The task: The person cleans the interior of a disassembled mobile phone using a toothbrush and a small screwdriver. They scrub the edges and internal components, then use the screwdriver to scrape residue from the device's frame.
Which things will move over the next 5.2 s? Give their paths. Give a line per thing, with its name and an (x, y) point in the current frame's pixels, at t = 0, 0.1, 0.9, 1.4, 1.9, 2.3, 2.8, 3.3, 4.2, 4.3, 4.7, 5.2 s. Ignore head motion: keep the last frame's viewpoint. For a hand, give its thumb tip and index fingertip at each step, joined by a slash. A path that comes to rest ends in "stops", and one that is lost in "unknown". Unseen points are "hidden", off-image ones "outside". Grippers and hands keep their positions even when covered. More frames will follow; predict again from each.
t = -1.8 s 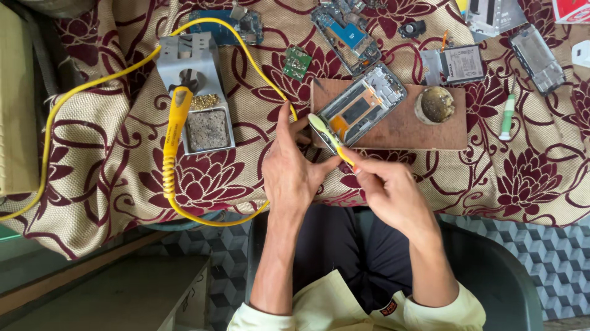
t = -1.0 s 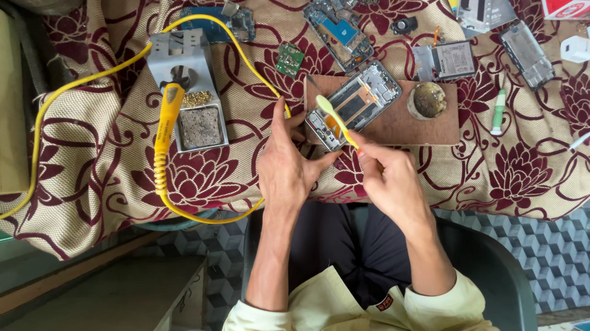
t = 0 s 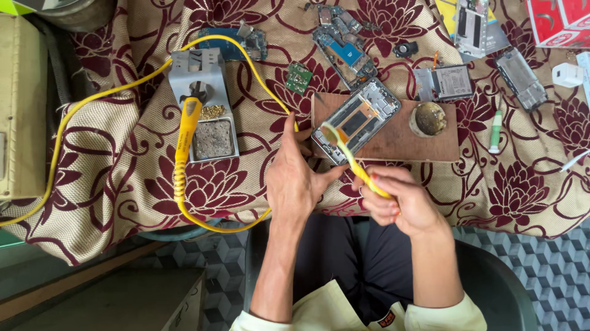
yellow and green toothbrush: (355, 165) (353, 173) (352, 176) (349, 185) (375, 165) (357, 174) (346, 169) (345, 159) (365, 183) (365, 178) (358, 178) (359, 178)
left hand: (344, 171)/(289, 116) (341, 171)/(290, 114) (341, 173)/(324, 134) (323, 153)/(320, 141) (315, 144)/(315, 128) (346, 171)/(316, 124) (342, 172)/(314, 133) (346, 173)/(314, 135) stops
right hand: (376, 176)/(359, 187) (377, 187)/(362, 201) (372, 188)/(355, 198) (367, 197)/(350, 207) (385, 185)/(374, 178) (371, 192)/(367, 173) (363, 188)/(351, 167) (372, 184)/(361, 165) (391, 208)/(378, 192) (393, 203)/(378, 184) (381, 202)/(371, 189) (378, 200)/(366, 191)

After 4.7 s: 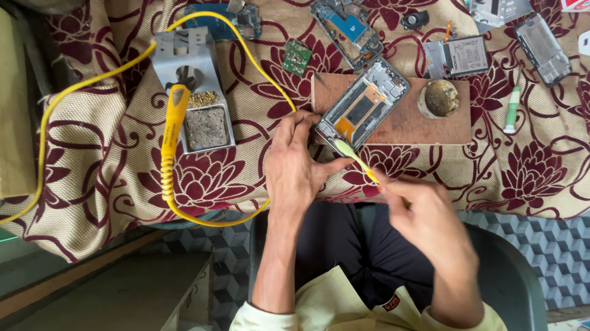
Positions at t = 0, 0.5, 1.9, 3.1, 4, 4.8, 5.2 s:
yellow and green toothbrush: (362, 165) (363, 165) (354, 142) (342, 149) (363, 155) (349, 140) (357, 149)
right hand: (386, 190)/(376, 176) (383, 188)/(371, 178) (379, 170)/(370, 167) (364, 177)/(351, 165) (388, 185)/(380, 167) (375, 167)/(368, 147) (385, 183)/(374, 169)

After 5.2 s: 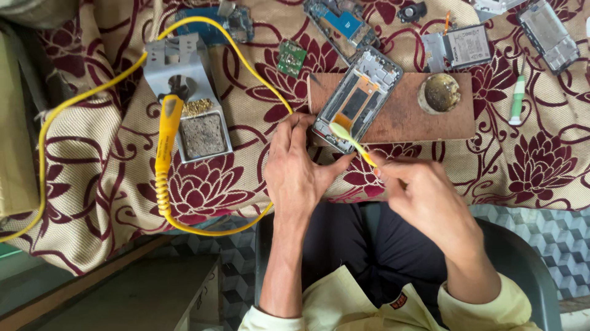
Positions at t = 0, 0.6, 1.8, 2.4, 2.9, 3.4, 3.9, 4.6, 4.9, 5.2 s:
yellow and green toothbrush: (358, 147) (339, 138) (342, 139) (360, 146) (359, 147) (378, 151) (366, 153) (361, 148) (362, 149) (353, 154)
right hand: (389, 180)/(377, 166) (367, 168)/(356, 158) (365, 165)/(356, 147) (386, 167)/(373, 152) (393, 175)/(376, 158) (412, 180)/(398, 161) (414, 180)/(378, 159) (415, 170)/(385, 160) (406, 179)/(384, 168) (396, 173)/(389, 168)

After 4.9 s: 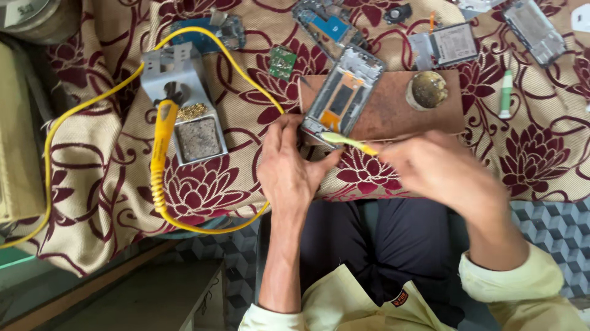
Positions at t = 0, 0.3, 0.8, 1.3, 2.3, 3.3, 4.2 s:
yellow and green toothbrush: (356, 144) (346, 148) (343, 144) (336, 136) (327, 129) (336, 138) (377, 123)
right hand: (400, 171)/(379, 161) (389, 165)/(382, 161) (382, 178)/(384, 178) (372, 166)/(358, 138) (366, 171)/(351, 137) (378, 157)/(351, 134) (438, 134)/(404, 116)

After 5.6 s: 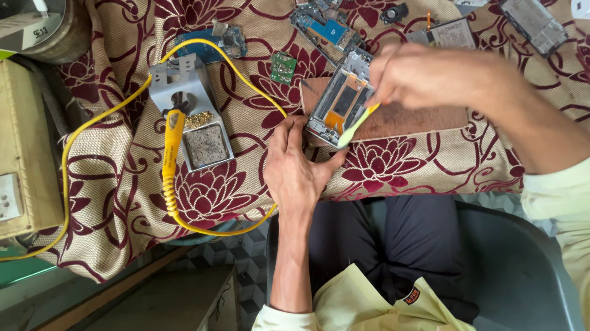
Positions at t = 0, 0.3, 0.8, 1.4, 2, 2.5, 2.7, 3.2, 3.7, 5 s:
yellow and green toothbrush: (360, 121) (360, 128) (358, 128) (350, 135) (411, 127) (420, 120) (419, 118) (357, 136) (352, 129) (357, 131)
phone frame with orange flex cable: (344, 98) (343, 100) (344, 100) (347, 98) (349, 102) (357, 105) (342, 99) (348, 110) stops
left hand: (343, 153)/(304, 117) (341, 149)/(302, 120) (342, 151)/(302, 119) (342, 153)/(303, 120) (340, 152)/(304, 113) (334, 148)/(308, 113) (321, 140)/(305, 124) (304, 135)/(298, 129) stops
right hand: (401, 102)/(374, 104) (397, 105)/(375, 105) (399, 106)/(372, 106) (394, 136)/(379, 135) (429, 152)/(422, 141) (425, 135)/(410, 132) (425, 135)/(409, 134) (375, 154)/(370, 136) (380, 157)/(370, 154) (384, 158)/(373, 153)

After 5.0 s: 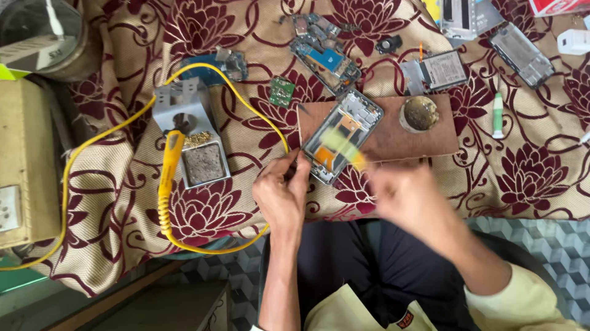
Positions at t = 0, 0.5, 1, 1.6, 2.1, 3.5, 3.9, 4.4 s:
yellow and green toothbrush: (352, 154) (400, 132) (377, 154) (380, 152) (396, 156) (355, 174) (387, 155) (361, 183)
phone frame with orange flex cable: (342, 136) (337, 129) (342, 137) (342, 141) (347, 144) (354, 149) (350, 148) (345, 153)
left hand: (302, 156)/(295, 148) (337, 170)/(283, 135) (336, 174)/(287, 132) (332, 176)/(291, 130) (328, 183)/(299, 132) (326, 180)/(313, 139) (335, 181)/(309, 141) (344, 184)/(320, 142)
right hand: (377, 182)/(367, 176) (416, 158)/(412, 136) (423, 179)/(398, 162) (427, 167)/(409, 165) (440, 162)/(416, 149) (397, 194)/(374, 174) (404, 181)/(405, 169) (385, 201)/(379, 186)

